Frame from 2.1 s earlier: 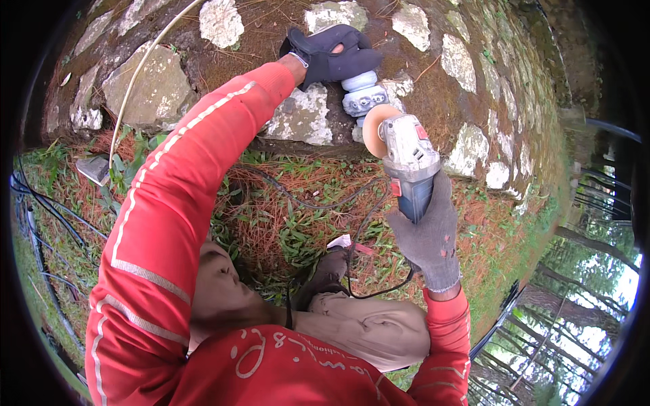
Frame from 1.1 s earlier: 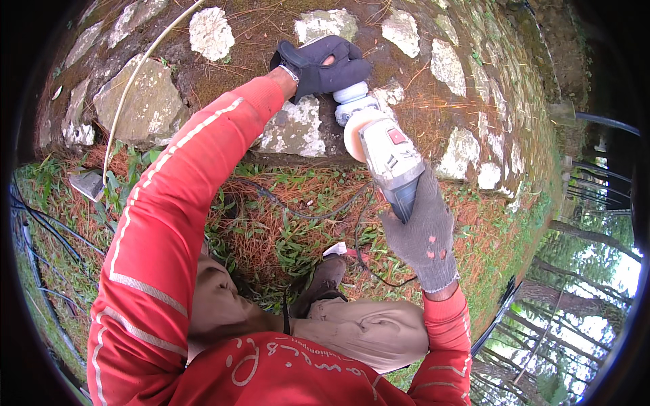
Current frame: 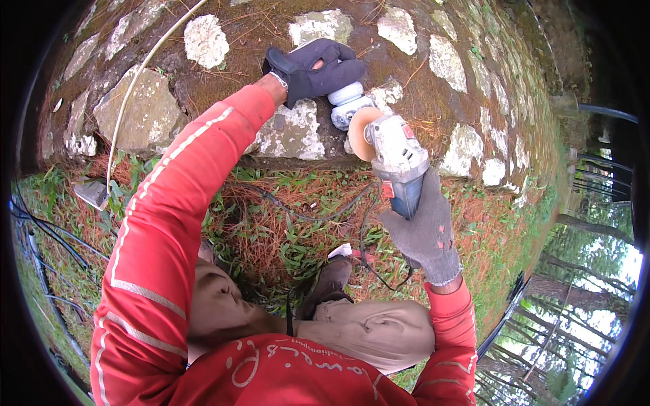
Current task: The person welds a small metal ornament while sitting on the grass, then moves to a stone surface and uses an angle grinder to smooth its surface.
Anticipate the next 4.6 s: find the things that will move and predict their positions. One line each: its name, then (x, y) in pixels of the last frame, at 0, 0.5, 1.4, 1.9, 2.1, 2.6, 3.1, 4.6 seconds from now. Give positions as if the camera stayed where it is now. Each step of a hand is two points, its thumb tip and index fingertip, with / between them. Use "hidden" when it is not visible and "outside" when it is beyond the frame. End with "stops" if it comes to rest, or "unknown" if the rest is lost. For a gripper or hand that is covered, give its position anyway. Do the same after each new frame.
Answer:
left hand: (359, 77)/(351, 68) (358, 77)/(351, 66) (363, 79)/(354, 70) (360, 74)/(349, 70) (366, 77)/(354, 71) (361, 85)/(354, 70) (359, 74)/(354, 66) (353, 81)/(365, 73)
right hand: (390, 211)/(412, 166) (393, 212)/(415, 167) (397, 212)/(424, 160) (396, 211)/(426, 161) (395, 212)/(422, 162) (397, 212)/(422, 162) (394, 215)/(418, 165) (398, 211)/(421, 170)

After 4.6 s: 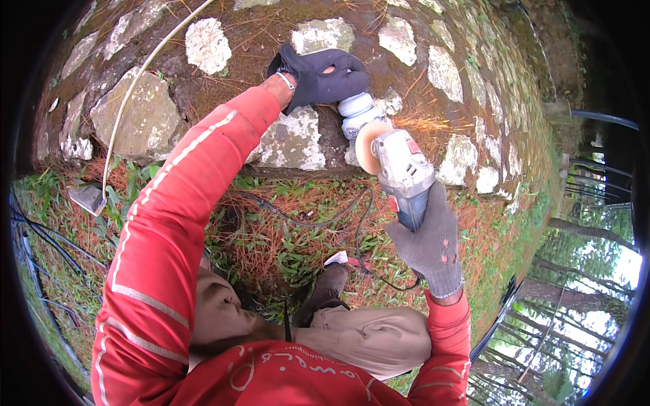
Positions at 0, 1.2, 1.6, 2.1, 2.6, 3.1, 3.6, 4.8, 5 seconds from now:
angle grinder with orange disc: (405, 174) (408, 176) (406, 168) (404, 170) (403, 170) (408, 168) (399, 172) (394, 174) (392, 174)
left hand: (353, 90)/(364, 82) (353, 90)/(358, 82) (338, 84)/(352, 79) (350, 86)/(360, 78) (361, 88)/(357, 77) (357, 82)/(355, 69) (365, 84)/(362, 73) (360, 83)/(343, 79) (357, 79)/(348, 75)

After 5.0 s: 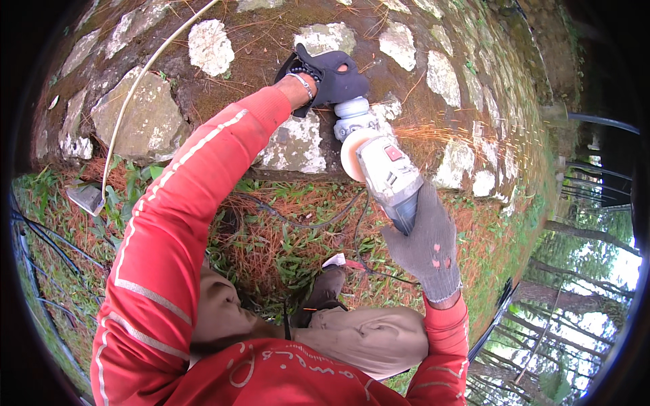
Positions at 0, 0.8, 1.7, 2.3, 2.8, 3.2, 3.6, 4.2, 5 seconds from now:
angle grinder with orange disc: (391, 179) (390, 172) (406, 178) (389, 185) (406, 182) (403, 173) (391, 182) (437, 189) (393, 179)
left hand: (358, 83)/(349, 79) (349, 92)/(345, 87) (369, 88)/(356, 82) (360, 90)/(358, 80) (362, 90)/(359, 84) (362, 92)/(361, 87) (365, 94)/(354, 84) (387, 92)/(366, 94) (368, 88)/(353, 77)
right hand: (392, 220)/(414, 174) (397, 219)/(419, 173) (394, 225)/(418, 189) (390, 227)/(419, 182) (400, 226)/(422, 186) (395, 225)/(416, 188) (396, 224)/(421, 179) (419, 238)/(444, 201) (392, 227)/(416, 185)

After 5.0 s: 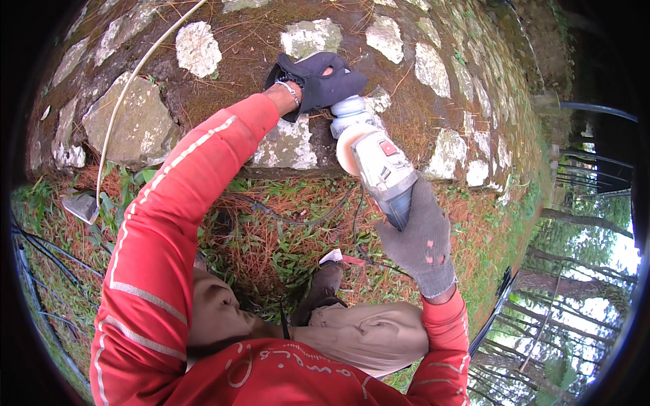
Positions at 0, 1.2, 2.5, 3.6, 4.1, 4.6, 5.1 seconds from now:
angle grinder with orange disc: (387, 173) (396, 175) (389, 176) (430, 189) (410, 181) (399, 178) (394, 180)
left hand: (359, 84)/(343, 73) (360, 90)/(355, 78) (362, 83)/(344, 82) (369, 81)/(353, 91) (376, 84)/(359, 88) (363, 86)/(353, 79) (367, 87)/(358, 77)
right hand: (387, 220)/(410, 177) (389, 223)/(412, 186) (393, 223)/(416, 176) (417, 238)/(440, 213) (400, 229)/(421, 195) (400, 221)/(420, 178) (399, 222)/(423, 177)

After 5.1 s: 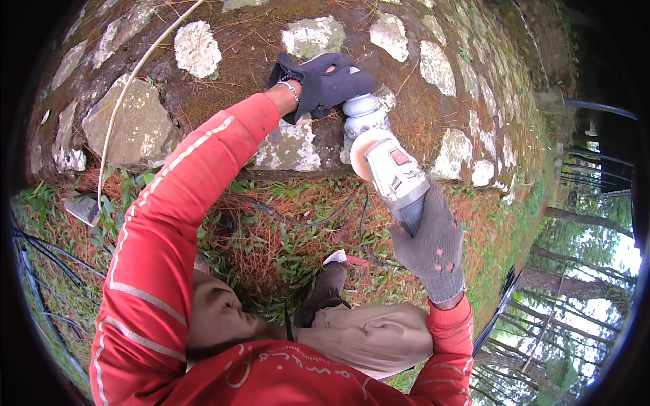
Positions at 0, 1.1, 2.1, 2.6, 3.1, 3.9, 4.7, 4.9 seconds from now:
angle grinder with orange disc: (397, 180) (408, 173) (408, 170) (404, 169) (402, 172) (408, 173) (401, 171) (404, 170)
left hand: (369, 84)/(360, 73) (373, 92)/(365, 83) (366, 86)/(360, 74) (370, 80)/(359, 71) (365, 78)/(356, 73) (338, 75)/(346, 61) (339, 80)/(342, 63) (344, 84)/(349, 66)

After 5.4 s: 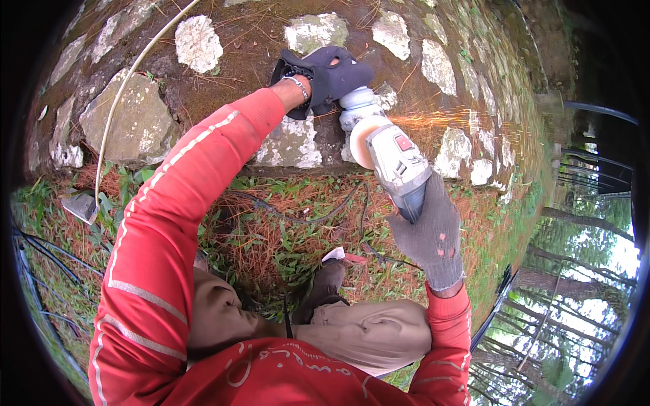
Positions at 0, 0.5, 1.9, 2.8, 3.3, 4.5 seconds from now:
angle grinder with orange disc: (400, 167) (409, 171) (416, 176) (407, 168) (408, 175) (411, 176)
silver-grey metal ornament: (360, 110) (363, 112) (370, 114) stops
left hand: (347, 78)/(350, 67) (346, 83)/(351, 63) (357, 89)/(361, 65) (357, 82)/(362, 60) (362, 85)/(365, 65) (362, 87)/(367, 68)
right hand: (400, 213)/(420, 174) (399, 218)/(422, 180) (409, 222)/(430, 185) (406, 212)/(427, 172) (406, 215)/(429, 173) (408, 217)/(427, 181)

